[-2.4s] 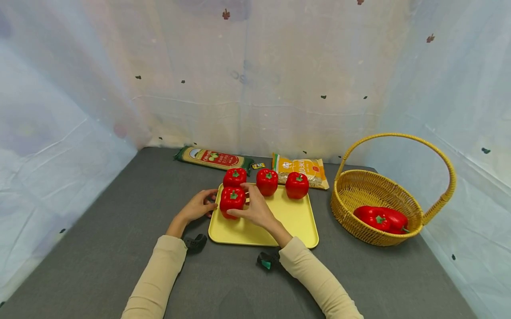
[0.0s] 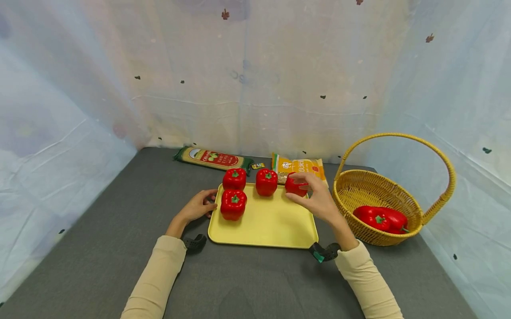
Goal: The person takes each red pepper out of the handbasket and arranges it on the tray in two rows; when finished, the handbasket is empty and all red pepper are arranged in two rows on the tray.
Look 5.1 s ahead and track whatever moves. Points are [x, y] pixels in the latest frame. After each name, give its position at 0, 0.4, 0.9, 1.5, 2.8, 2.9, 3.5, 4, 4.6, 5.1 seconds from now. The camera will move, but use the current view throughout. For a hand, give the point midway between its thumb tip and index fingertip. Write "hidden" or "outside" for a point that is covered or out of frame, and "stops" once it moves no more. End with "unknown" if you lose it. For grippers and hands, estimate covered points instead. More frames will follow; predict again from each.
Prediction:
red bell pepper: [371, 218] [371, 218] [371, 218] [371, 218] [368, 213] [368, 209] [367, 190] [362, 185] [329, 178] [295, 182]
right hand: [286, 186] [325, 185] [356, 190] [364, 196] [365, 203] [365, 200] [370, 185] [362, 179] [327, 173] [289, 177]

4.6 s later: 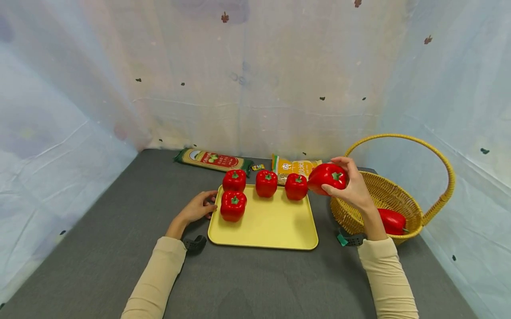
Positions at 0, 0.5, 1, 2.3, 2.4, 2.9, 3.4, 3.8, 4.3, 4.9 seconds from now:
red bell pepper: [328, 179] [294, 183] [276, 195] [267, 205] stops
right hand: [326, 174] [289, 178] [272, 190] [262, 199] [262, 199] [261, 199] [270, 194] [301, 184] [349, 186] [374, 191]

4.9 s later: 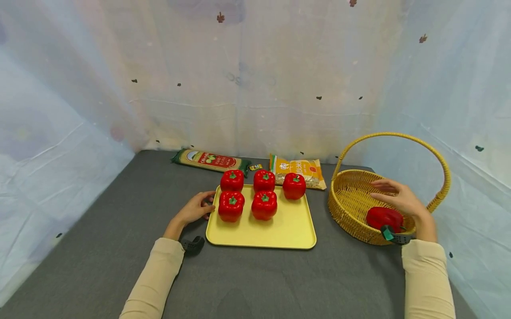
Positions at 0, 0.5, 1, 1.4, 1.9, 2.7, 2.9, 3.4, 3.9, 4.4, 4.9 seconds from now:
red bell pepper: [385, 220] [385, 220] [385, 220] [384, 219] [380, 218] [375, 194] [372, 187] [346, 183] [316, 189] [305, 200] [299, 203]
right hand: [371, 190] [376, 193] [375, 202] [372, 208] [373, 214] [372, 189] [369, 180] [345, 179] [316, 186] [298, 198] [292, 202]

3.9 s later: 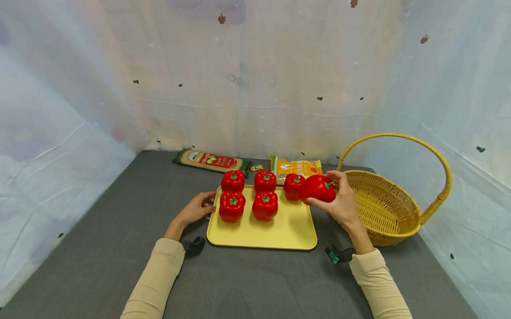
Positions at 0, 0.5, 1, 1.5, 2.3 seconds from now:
red bell pepper: [317, 190] [305, 201] [299, 204] stops
right hand: [317, 186] [299, 199] [292, 202] [291, 205] [295, 205]

